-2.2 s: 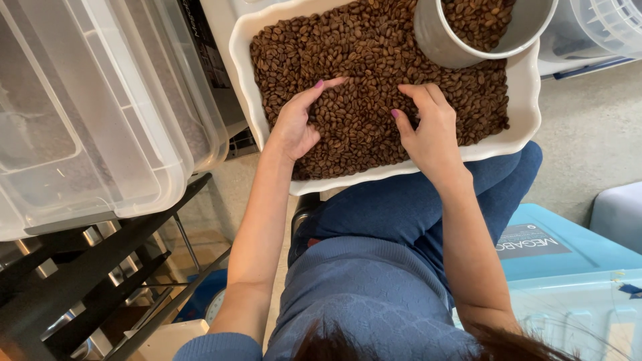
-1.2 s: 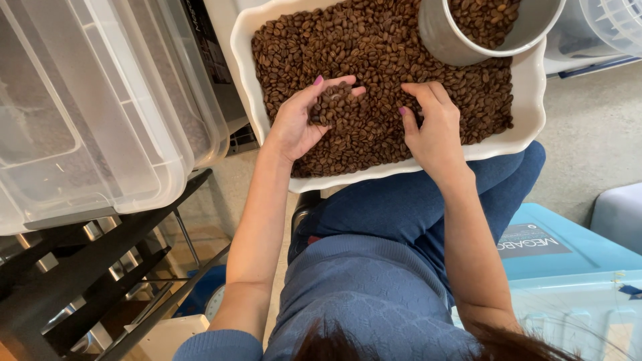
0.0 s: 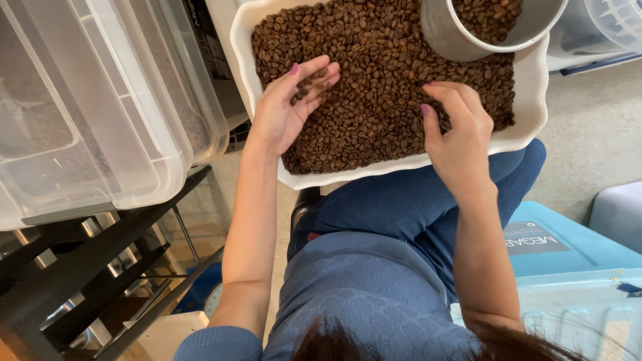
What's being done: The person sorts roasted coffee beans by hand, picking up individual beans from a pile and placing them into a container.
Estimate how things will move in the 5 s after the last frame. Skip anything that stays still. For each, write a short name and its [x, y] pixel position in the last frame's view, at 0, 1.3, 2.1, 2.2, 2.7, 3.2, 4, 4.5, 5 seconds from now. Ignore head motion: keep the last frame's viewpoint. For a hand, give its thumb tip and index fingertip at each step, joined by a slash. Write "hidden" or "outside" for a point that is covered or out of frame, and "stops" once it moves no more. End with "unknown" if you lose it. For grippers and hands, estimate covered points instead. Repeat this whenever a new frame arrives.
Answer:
left hand: [298, 66]/[325, 58] [310, 64]/[335, 66] [310, 74]/[334, 67] [309, 74]/[333, 67] [313, 75]/[337, 71] [312, 68]/[336, 72] [317, 76]/[337, 72] stops
right hand: [427, 110]/[427, 89] [378, 103]/[375, 93] [424, 66]/[424, 58] [425, 64]/[425, 58] [528, 23]/outside [368, 109]/[360, 100] [405, 89]/[392, 76] [394, 88]/[388, 89] [438, 89]/[433, 86]

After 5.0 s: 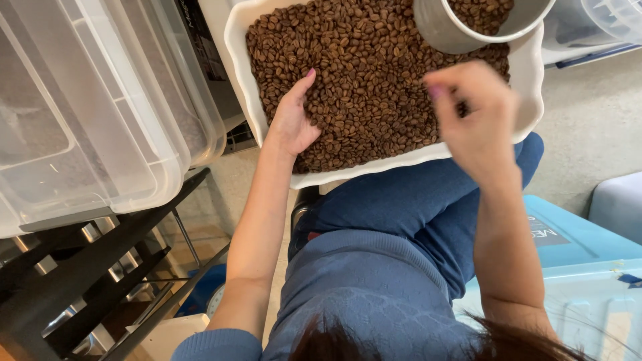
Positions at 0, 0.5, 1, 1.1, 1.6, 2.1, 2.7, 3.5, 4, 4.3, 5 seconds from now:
left hand: [313, 76]/[334, 68] [315, 67]/[325, 74] [318, 62]/[331, 73] [320, 62]/[333, 73] [319, 69]/[338, 73] [319, 68]/[342, 73] [320, 73]/[342, 78] [325, 72]/[342, 75] stops
right hand: [433, 85]/[428, 82] [398, 120]/[396, 100] [367, 117]/[377, 80] [369, 110]/[377, 75] [388, 99]/[380, 80] [360, 130]/[356, 124] [375, 114]/[369, 109] [364, 128]/[360, 129] [363, 124]/[358, 119] [369, 123]/[364, 116] [382, 110]/[378, 98]

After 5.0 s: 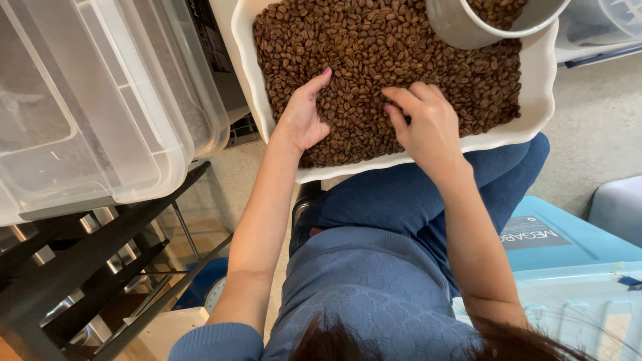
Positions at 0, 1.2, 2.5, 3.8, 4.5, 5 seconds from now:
left hand: [333, 65]/[346, 66] [330, 74]/[340, 75] [307, 64]/[318, 54] [306, 58]/[329, 54] [310, 60]/[331, 53] [311, 60]/[332, 53]
right hand: [388, 106]/[384, 94] [368, 98]/[366, 88] [439, 62]/[431, 45] [407, 47]/[398, 32] [389, 66]/[376, 48] [371, 77]/[357, 55]

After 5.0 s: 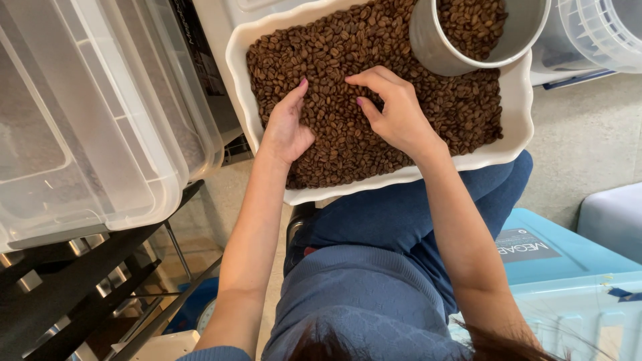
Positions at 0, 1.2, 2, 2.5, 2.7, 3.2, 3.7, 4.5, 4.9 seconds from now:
roasted coffee bean: hidden [336, 99] [370, 89] [403, 76] hidden hidden hidden hidden hidden
left hand: [304, 85]/[324, 77] [309, 83]/[337, 79] [309, 86]/[339, 78] [308, 88]/[339, 80] [298, 98]/[326, 86] [294, 104]/[317, 89] [293, 101]/[316, 88] stops
right hand: [361, 102]/[347, 82] [341, 102]/[335, 96] [375, 92]/[370, 85] [408, 74]/[408, 68] [481, 24]/[487, 2] [350, 96]/[343, 87] [364, 75]/[356, 78] [377, 130]/[366, 116] [391, 122]/[381, 109]

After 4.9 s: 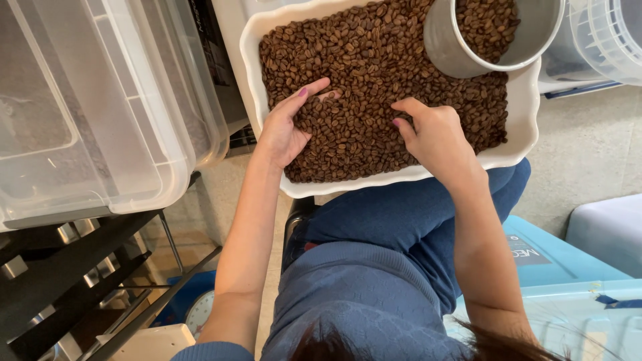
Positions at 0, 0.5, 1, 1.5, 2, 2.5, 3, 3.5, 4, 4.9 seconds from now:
right hand: [401, 121]/[392, 108] [409, 119]/[402, 108] [421, 122]/[415, 110] [425, 130]/[422, 118] [374, 159]/[363, 144] [390, 127]/[386, 114] [343, 150]/[336, 139] [353, 148]/[350, 136] [360, 138]/[354, 137] [413, 102]/[408, 100]

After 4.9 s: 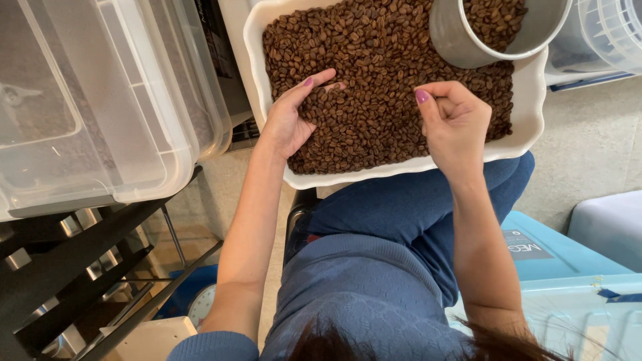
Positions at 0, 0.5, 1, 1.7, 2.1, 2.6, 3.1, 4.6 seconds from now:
left hand: [309, 80]/[330, 71] [310, 79]/[331, 71] [309, 79]/[331, 71] [310, 80]/[332, 72] [312, 90]/[334, 77] [318, 84]/[317, 61] [347, 48]/[339, 48] [324, 69]/[343, 64]
right hand: [420, 94]/[415, 92] [370, 135]/[359, 121] [364, 132]/[356, 123] [373, 128]/[372, 126] outside [470, 104]/[487, 81] [379, 116]/[402, 82] [376, 29]/[372, 15]

